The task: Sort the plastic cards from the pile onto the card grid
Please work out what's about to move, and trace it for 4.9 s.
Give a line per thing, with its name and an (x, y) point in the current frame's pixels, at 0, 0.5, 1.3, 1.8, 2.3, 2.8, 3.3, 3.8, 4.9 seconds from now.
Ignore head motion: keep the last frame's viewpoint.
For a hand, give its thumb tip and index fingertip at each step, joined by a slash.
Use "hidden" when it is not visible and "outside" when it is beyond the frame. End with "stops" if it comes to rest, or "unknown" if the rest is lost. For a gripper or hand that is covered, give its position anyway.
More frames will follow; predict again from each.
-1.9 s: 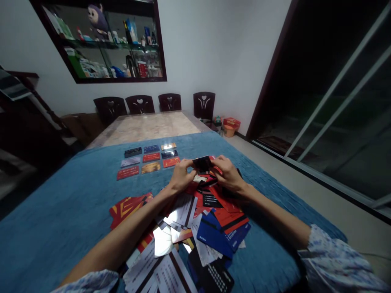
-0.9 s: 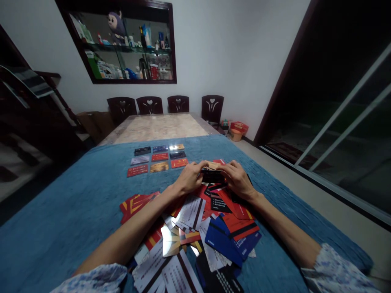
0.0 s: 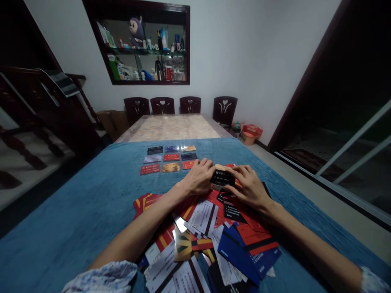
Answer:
black card with light lettering: (223, 178) (204, 173) (164, 160) (154, 152) stops
left hand: (212, 182)/(214, 172) (195, 180)/(199, 169) (159, 169)/(162, 160) (150, 160)/(152, 153) (148, 157)/(150, 152) (150, 156)/(152, 152) (149, 157)/(151, 155) (150, 157)/(153, 156) (153, 156)/(158, 152)
right hand: (226, 184)/(224, 170) (212, 182)/(208, 168) (176, 167)/(172, 158) (165, 159)/(163, 152) (162, 155)/(160, 150) (163, 154)/(160, 149) (164, 155)/(162, 151) (164, 154)/(163, 151) (175, 151)/(175, 153)

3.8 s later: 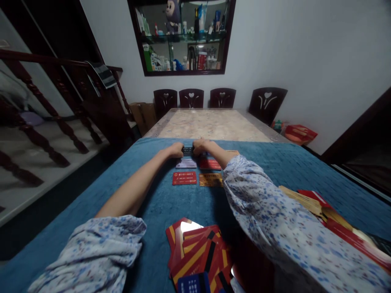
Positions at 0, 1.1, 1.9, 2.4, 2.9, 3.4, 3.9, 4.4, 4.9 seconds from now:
red card with gold lettering: hidden hidden hidden (333, 227) (350, 237) (345, 238) (347, 238) (338, 225) (337, 221)
left hand: (180, 156)/(183, 154) (187, 157)/(192, 152) (248, 194)/(256, 192) (314, 230)/(315, 223) (328, 238)/(347, 228) (316, 235)/(325, 233) (321, 232)/(323, 231) (315, 224)/(321, 222) (310, 224)/(321, 218)
right hand: (197, 155)/(195, 150) (216, 155)/(215, 157) (284, 191)/(283, 193) (350, 228)/(352, 229) (366, 250)/(355, 234) (364, 256)/(343, 234) (377, 258)/(356, 246) (386, 243)/(355, 234) (376, 241)/(350, 217)

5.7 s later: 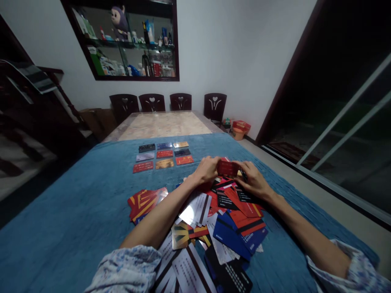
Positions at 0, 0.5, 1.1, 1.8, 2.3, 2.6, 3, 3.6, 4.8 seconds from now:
red card with gold lettering: (227, 168) (227, 167) (215, 168) (187, 167) (172, 163) (166, 158) (162, 154) stops
left hand: (220, 170)/(221, 165) (221, 172)/(220, 162) (205, 174)/(208, 165) (181, 175)/(182, 169) (166, 170)/(168, 164) (162, 166)/(163, 161) (158, 161)/(160, 157) stops
right hand: (235, 176)/(230, 163) (232, 174)/(229, 159) (223, 174)/(220, 162) (197, 174)/(193, 164) (182, 169)/(179, 162) (177, 164)/(175, 159) (173, 159)/(171, 154) stops

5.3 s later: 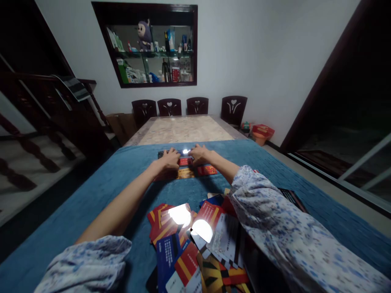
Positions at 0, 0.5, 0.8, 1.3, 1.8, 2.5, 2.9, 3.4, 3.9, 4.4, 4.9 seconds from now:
red card with gold stripe: (206, 221) (206, 221) (206, 221) (206, 221) (207, 220) (202, 216) (199, 204) (197, 199) (196, 198) (193, 190) (193, 189)
left hand: (176, 166)/(180, 160) (188, 170)/(192, 164) (188, 180)/(195, 175) (193, 206)/(201, 202) (209, 240)/(209, 226) (200, 227)/(206, 223) (189, 209)/(194, 206) (182, 204)/(191, 200) (181, 201)/(192, 197) (179, 188)/(186, 186) (181, 197)/(187, 186)
right hand: (194, 164)/(191, 160) (207, 169)/(202, 167) (215, 181)/(208, 180) (218, 206)/(211, 202) (215, 214)/(204, 209) (212, 214)/(203, 207) (208, 195)/(204, 196) (209, 192)/(204, 193) (210, 192)/(204, 192) (205, 185)/(199, 181) (206, 192)/(198, 183)

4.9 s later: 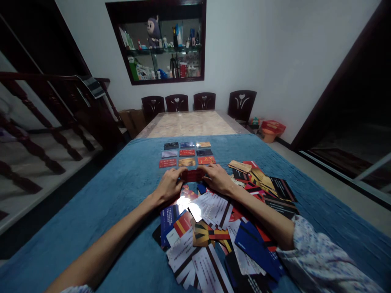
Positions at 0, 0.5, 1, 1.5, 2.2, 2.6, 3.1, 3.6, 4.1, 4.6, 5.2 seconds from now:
red card with gold stripe: (193, 175) (193, 172) (193, 170) (190, 166) (187, 155) (187, 152) stops
left hand: (182, 181)/(188, 172) (182, 179)/(188, 168) (183, 180)/(188, 163) (183, 174)/(187, 161) (181, 161)/(184, 153) (180, 157)/(183, 152) (181, 157)/(183, 153) (180, 157)/(181, 154) (180, 157)/(181, 154) (178, 155)/(183, 149) (191, 158)/(195, 152)
right hand: (204, 178)/(198, 170) (204, 175)/(196, 165) (202, 177)/(197, 163) (199, 173)/(195, 162) (195, 161)/(193, 154) (194, 156)/(193, 153) (194, 156)/(194, 153) (193, 157)/(192, 153) (193, 155)/(192, 152) (195, 153)/(192, 148) (220, 155)/(216, 154)

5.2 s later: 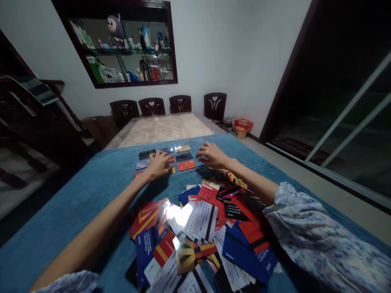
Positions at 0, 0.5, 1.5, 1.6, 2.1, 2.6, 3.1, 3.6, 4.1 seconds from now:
black card with stripe: hidden hidden (255, 185) (254, 184) (253, 181) (252, 180) (252, 180) (247, 173) (243, 168)
left hand: (170, 167)/(174, 159) (187, 176)/(195, 169) (244, 183)/(253, 180) (243, 184)/(250, 180) (242, 182)/(242, 178) (240, 182)/(240, 181) (238, 182)/(237, 184) (234, 172)/(235, 173) (229, 170)/(232, 169)
right hand: (199, 160)/(196, 159) (227, 167)/(224, 169) (256, 178)/(253, 178) (255, 179)/(250, 177) (245, 188)/(243, 178) (251, 187)/(246, 178) (252, 185)/(246, 180) (252, 178)/(245, 177) (250, 171)/(247, 172)

